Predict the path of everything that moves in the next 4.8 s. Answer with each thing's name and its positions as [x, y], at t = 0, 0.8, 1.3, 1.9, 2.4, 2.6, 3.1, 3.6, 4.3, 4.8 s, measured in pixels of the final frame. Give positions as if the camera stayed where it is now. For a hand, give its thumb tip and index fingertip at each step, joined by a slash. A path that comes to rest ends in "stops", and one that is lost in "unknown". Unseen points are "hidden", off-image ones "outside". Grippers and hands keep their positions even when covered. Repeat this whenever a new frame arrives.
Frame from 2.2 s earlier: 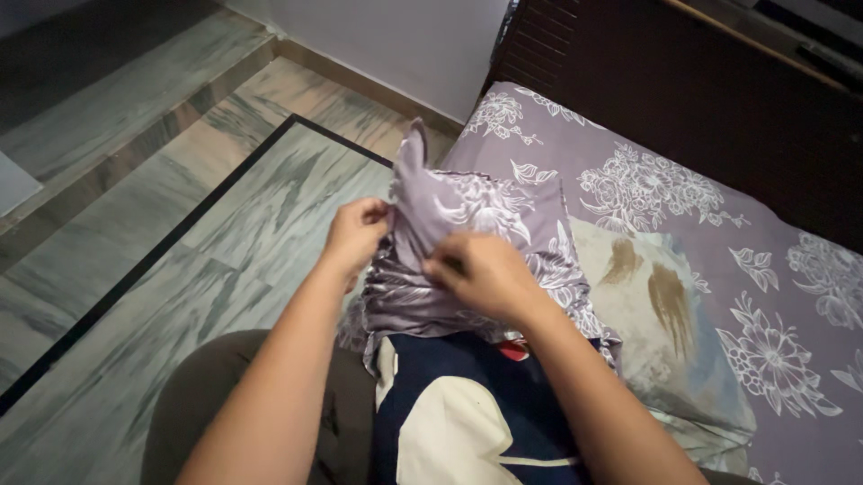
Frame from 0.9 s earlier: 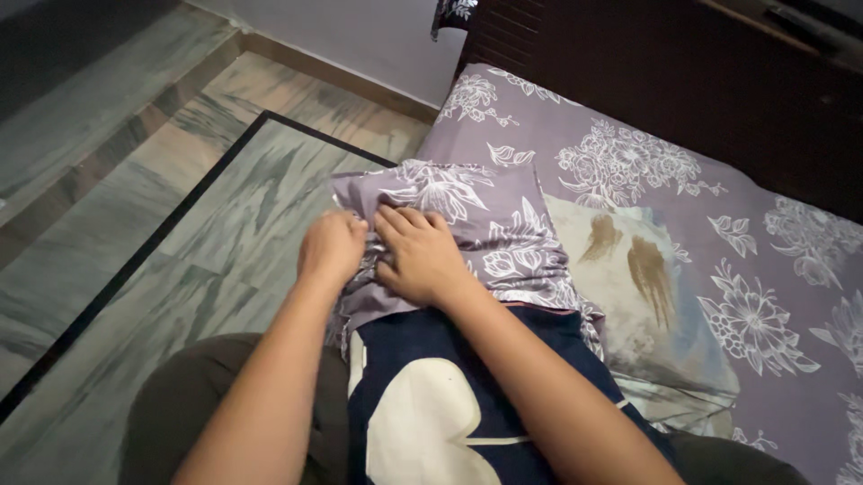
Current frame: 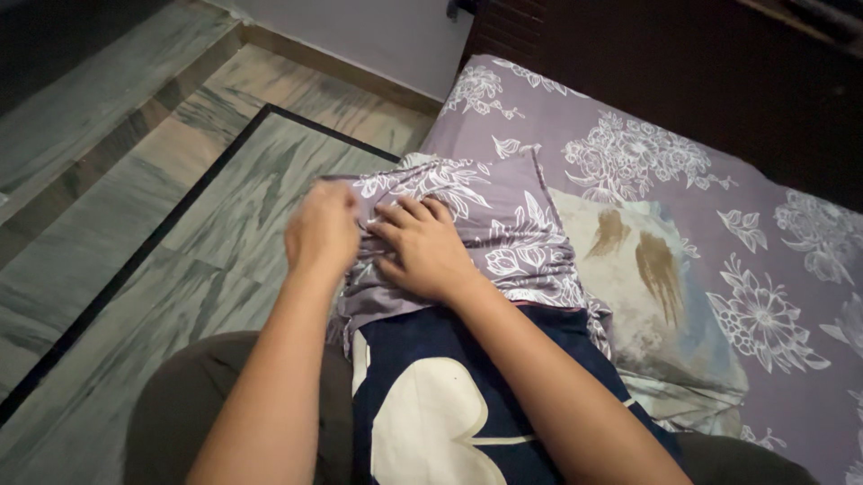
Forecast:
navy pillow with heart print: [479, 377] [463, 379] [471, 378] [469, 372] [468, 380] [464, 381] [468, 380] [496, 382] [479, 370] [488, 369]
left hand: [352, 213]/[349, 205] [367, 187]/[360, 185] [378, 201]/[370, 204] [369, 206]/[352, 213] [361, 212]/[349, 224] [361, 210]/[347, 221] [366, 208]/[335, 207] [502, 255]/[496, 248] [376, 214]/[326, 219] [408, 224]/[408, 221]
right hand: [379, 263]/[375, 226] [450, 231]/[449, 222] [533, 231]/[528, 225] [559, 237]/[564, 248] [574, 252]/[563, 258] [565, 216]/[558, 222] [562, 252]/[562, 253] [554, 253]/[556, 244] [559, 274]/[576, 232] [523, 290]/[547, 214]

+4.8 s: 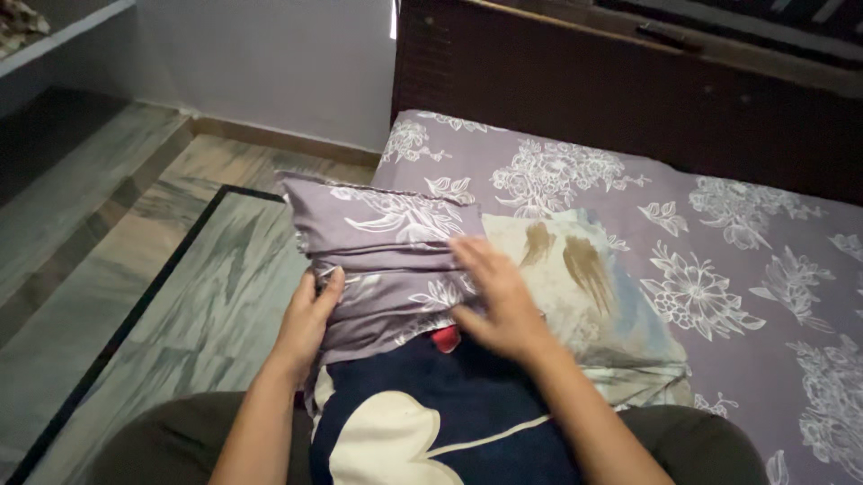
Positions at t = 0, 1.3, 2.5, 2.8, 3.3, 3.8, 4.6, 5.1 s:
purple floral pillowcase: [391, 267] [374, 286] [388, 264] [388, 191] [448, 274] [454, 278] [451, 338] [454, 345]
navy pillow with heart print: [431, 393] [423, 408] [433, 377] [418, 398] [472, 415] [481, 409] outside outside
left hand: [337, 271]/[342, 269] [313, 327]/[306, 313] [347, 286]/[330, 281] [417, 217]/[357, 215] [584, 230]/[582, 194] [377, 293]/[347, 269] [373, 416]/[327, 406] [458, 296]/[459, 281]
right hand: [451, 312]/[454, 241] [433, 326]/[425, 288] [459, 310]/[480, 265] [427, 316]/[428, 268] [590, 286]/[580, 279] [549, 311]/[556, 282] [545, 416]/[551, 362] [540, 301]/[540, 285]

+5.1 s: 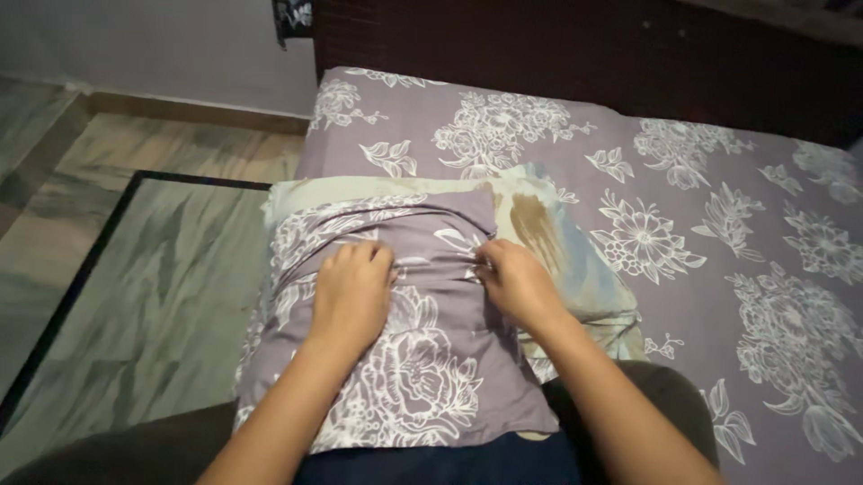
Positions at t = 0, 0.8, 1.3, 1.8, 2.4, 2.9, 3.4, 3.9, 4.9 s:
purple floral pillowcase: [391, 323] [393, 319] [401, 321] [380, 316] [392, 311] [378, 309] [397, 317] [402, 322] [413, 312]
navy pillow with heart print: [418, 465] [471, 452] [520, 451] hidden hidden [377, 450] [430, 451] [436, 459] [513, 457]
left hand: [389, 272]/[389, 255] [405, 306]/[397, 309] [303, 227]/[282, 224] [305, 221]/[301, 202] [318, 265]/[295, 248] [299, 280]/[294, 278] [389, 265]/[371, 217] [386, 274]/[360, 236] [337, 240]/[325, 218]
right hand: [478, 267]/[477, 250] [503, 322]/[504, 323] [491, 210]/[491, 220] [481, 214]/[474, 201] [440, 237]/[441, 215] [406, 273]/[410, 269] [403, 255]/[402, 204] [425, 267]/[444, 221] [481, 224]/[492, 202]

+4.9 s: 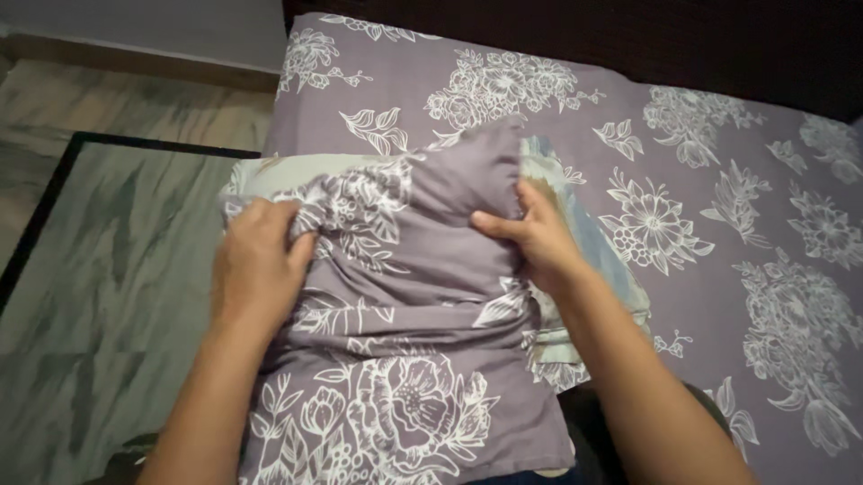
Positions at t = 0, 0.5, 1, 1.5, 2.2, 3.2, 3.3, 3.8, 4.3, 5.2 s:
purple floral pillowcase: [405, 317] [392, 319] [388, 319] [396, 325] [402, 312] [402, 307] [396, 313] [383, 316] stops
navy pillow with heart print: [519, 478] [508, 484] [499, 478] [522, 481] [504, 463] [448, 459] [483, 461] [421, 469] [427, 466] outside
left hand: [314, 238]/[298, 211] [381, 253]/[372, 222] [423, 297]/[416, 290] [461, 256]/[426, 213] [461, 275]/[446, 218] [340, 213]/[307, 157] [328, 218]/[286, 158] [354, 258]/[327, 208] [356, 262]/[331, 210] [352, 375]/[347, 360]
right hand: [481, 216]/[490, 187] [492, 221]/[498, 214] [492, 229]/[498, 215] [503, 201]/[467, 222] [457, 220]/[486, 188] [418, 224]/[439, 174] [419, 219]/[442, 169] [372, 250]/[376, 196] [401, 241]/[418, 189] [471, 351]/[471, 335]

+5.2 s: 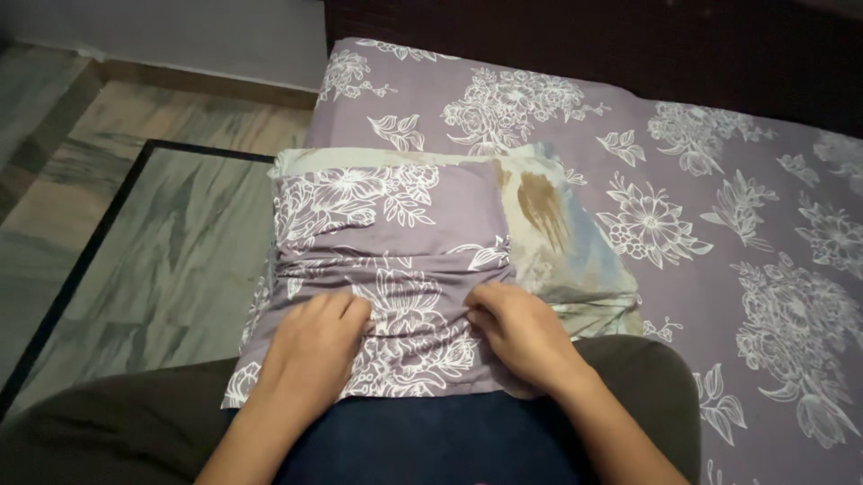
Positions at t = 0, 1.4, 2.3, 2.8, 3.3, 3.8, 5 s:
purple floral pillowcase: [391, 280] [389, 284] [368, 262] [369, 265] [372, 263] [385, 268] [388, 269]
navy pillow with heart print: [411, 431] [390, 435] [395, 409] [363, 423] [379, 421] [391, 417] [407, 411]
left hand: [367, 328]/[363, 315] [263, 276]/[264, 268] [271, 263]/[271, 265] [276, 315]/[267, 298] [261, 305]/[267, 298] [288, 293]/[289, 276] [284, 296]/[271, 312]
right hand: [473, 318]/[474, 305] [493, 266]/[521, 235] [431, 250]/[432, 220] [382, 328]/[380, 318] [414, 293]/[410, 271] [458, 299]/[457, 291] [502, 260]/[500, 259]

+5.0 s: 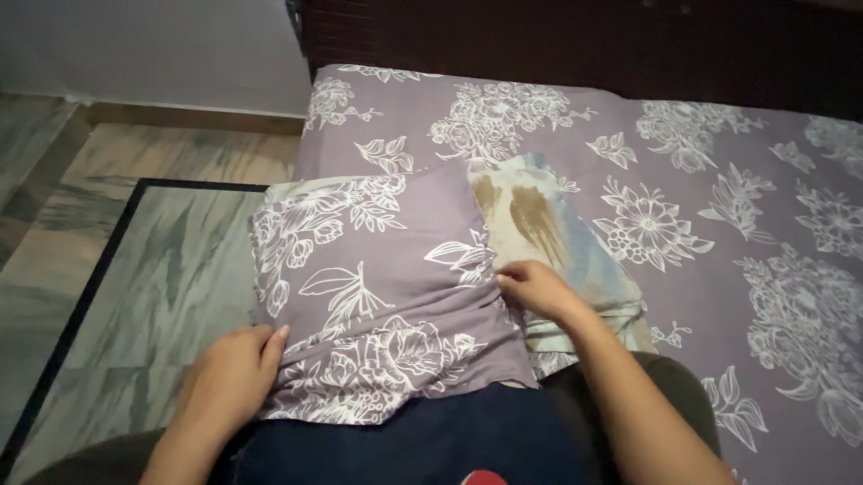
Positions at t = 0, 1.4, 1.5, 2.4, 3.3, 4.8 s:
purple floral pillowcase: [384, 296] [381, 280] [371, 279] [423, 207] [437, 205] [449, 213]
navy pillow with heart print: [411, 442] [400, 425] [404, 422] [365, 349] [406, 364] [406, 366]
left hand: [280, 332]/[267, 349] [310, 286]/[308, 255] [316, 278]/[304, 222] [494, 261]/[465, 219] [407, 259]/[404, 243] [511, 389]/[527, 319]
right hand: [499, 278]/[497, 276] [476, 317]/[486, 283] [477, 312]/[479, 280] [498, 259]/[494, 222] [499, 264]/[501, 257] [507, 237]/[516, 202]

